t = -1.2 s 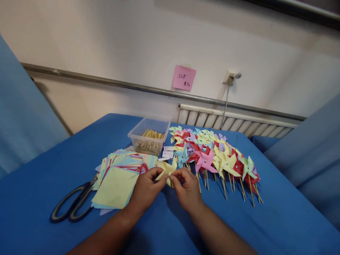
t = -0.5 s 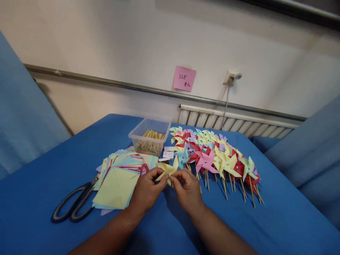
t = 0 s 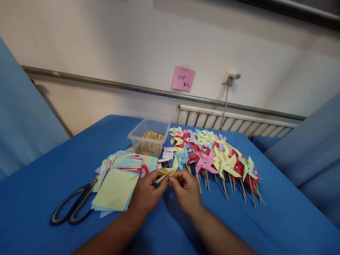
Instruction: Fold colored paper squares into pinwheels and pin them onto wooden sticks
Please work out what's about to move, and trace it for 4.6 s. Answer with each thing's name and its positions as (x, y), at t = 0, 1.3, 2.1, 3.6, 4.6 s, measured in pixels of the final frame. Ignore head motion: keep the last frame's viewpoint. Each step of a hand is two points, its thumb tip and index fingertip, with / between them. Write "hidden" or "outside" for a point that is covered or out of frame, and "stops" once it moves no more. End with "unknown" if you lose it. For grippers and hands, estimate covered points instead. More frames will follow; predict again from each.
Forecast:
yellow paper pinwheel: (168, 174) (172, 176) (172, 175) (158, 171) (165, 174)
left hand: (167, 178)/(168, 177) (167, 181)/(169, 177) (170, 179)/(168, 175) (162, 172)/(164, 169) (166, 172)/(167, 172)
right hand: (171, 179)/(171, 182) (171, 178)/(171, 173) (169, 177)/(170, 170) (168, 185)/(160, 172) (172, 176)/(178, 166)

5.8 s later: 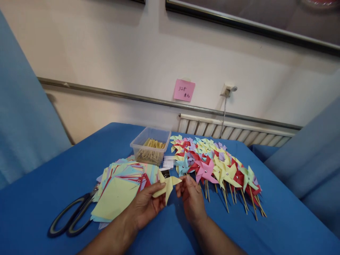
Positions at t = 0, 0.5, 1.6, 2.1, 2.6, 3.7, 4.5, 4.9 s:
yellow paper pinwheel: (167, 184) (169, 183) (175, 187) (175, 186) (175, 186) (171, 185) (169, 181) (171, 188)
left hand: (168, 184)/(169, 182) (165, 182)/(164, 180) (167, 192)/(176, 188) (172, 193)/(176, 191) (173, 194)/(177, 191) (168, 190)/(176, 186) (166, 183)/(165, 185) (172, 189)/(174, 182)
right hand: (187, 177)/(179, 180) (188, 176)/(176, 182) (189, 180)/(175, 186) (175, 185)/(171, 189) (178, 182)/(173, 191) (176, 184)/(174, 187) (174, 187)/(180, 170) (170, 190)/(172, 179)

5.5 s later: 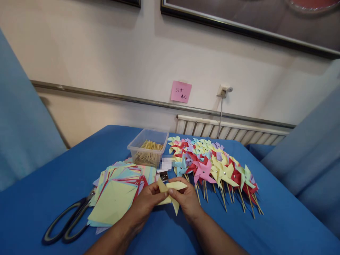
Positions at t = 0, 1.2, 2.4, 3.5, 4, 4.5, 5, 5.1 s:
yellow paper pinwheel: (169, 191) (169, 198) (170, 198) (168, 196) (168, 198) (168, 195) (167, 189) (167, 190)
left hand: (172, 193)/(173, 187) (169, 199)/(173, 192) (170, 200)/(171, 194) (169, 197)/(172, 190) (171, 197)/(172, 193) (170, 193)/(172, 188) (167, 189)/(168, 184) (168, 189)/(170, 184)
right hand: (169, 191)/(170, 183) (169, 191)/(168, 185) (168, 196)/(168, 189) (170, 201)/(168, 182) (169, 195)/(168, 191) (172, 189)/(170, 185) (180, 178)/(175, 182) (170, 187)/(172, 186)

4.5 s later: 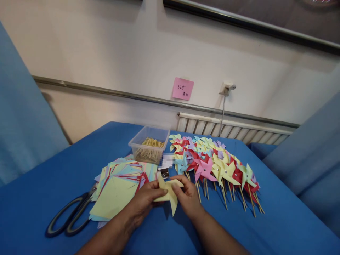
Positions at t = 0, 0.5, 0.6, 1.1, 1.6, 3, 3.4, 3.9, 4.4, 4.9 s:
yellow paper pinwheel: (169, 191) (168, 185) (167, 186) (169, 187) (171, 191) (174, 200) (169, 196) (170, 180) (173, 185) (174, 185)
wooden stick: hidden hidden hidden hidden hidden hidden (174, 178) (180, 209) (178, 213) (179, 212)
left hand: (170, 190)/(173, 185) (167, 185)/(169, 180) (169, 185)/(170, 181) (171, 188)/(172, 183) (172, 189)/(174, 190) (175, 198)/(173, 201) (175, 191)/(172, 195) (171, 181)/(170, 183) (175, 185)/(174, 188) (175, 186)/(174, 187)
right hand: (172, 185)/(171, 182) (181, 175)/(175, 179) (171, 184)/(172, 183) (169, 185)/(166, 183) (188, 167)/(189, 161) (144, 137)/(147, 136) (173, 176)/(170, 173) (178, 196)/(173, 203) (174, 200)/(172, 206) (174, 200)/(175, 207)

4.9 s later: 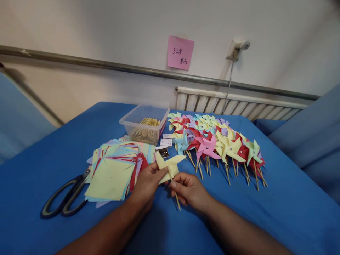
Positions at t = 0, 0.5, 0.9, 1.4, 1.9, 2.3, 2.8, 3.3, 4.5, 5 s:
left hand: (171, 167)/(170, 168) (171, 167)/(171, 168) (171, 168)/(171, 169) (172, 168)/(169, 172) (172, 169)/(170, 170) (174, 171)/(170, 172) (174, 171)/(170, 173) (174, 171)/(167, 170) (173, 168)/(166, 178) (173, 168)/(168, 169)

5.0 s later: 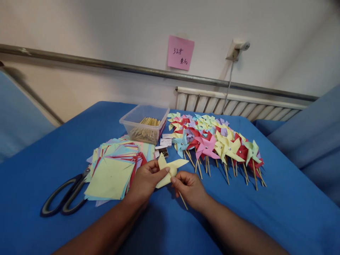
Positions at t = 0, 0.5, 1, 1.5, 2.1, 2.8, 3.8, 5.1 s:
yellow paper pinwheel: (171, 169) (166, 161) (172, 156) (171, 157) (170, 152) (185, 145) (180, 150) (181, 147)
wooden stick: (180, 193) (173, 182) (175, 181) (174, 181) (173, 169) (185, 162) (186, 159) (186, 158)
left hand: (173, 167)/(167, 169) (161, 159)/(163, 161) (157, 156)/(158, 154) (170, 171)/(168, 162) (175, 172)/(171, 170) (173, 169)/(171, 167) (176, 178)/(174, 176) (176, 187)/(178, 185)
right hand: (171, 178)/(174, 188) (169, 180)/(174, 186) (174, 174)/(174, 182) (170, 177)/(173, 180) (170, 174)/(173, 175) (179, 161)/(183, 167) (184, 168)/(184, 163) (187, 165)/(186, 166)

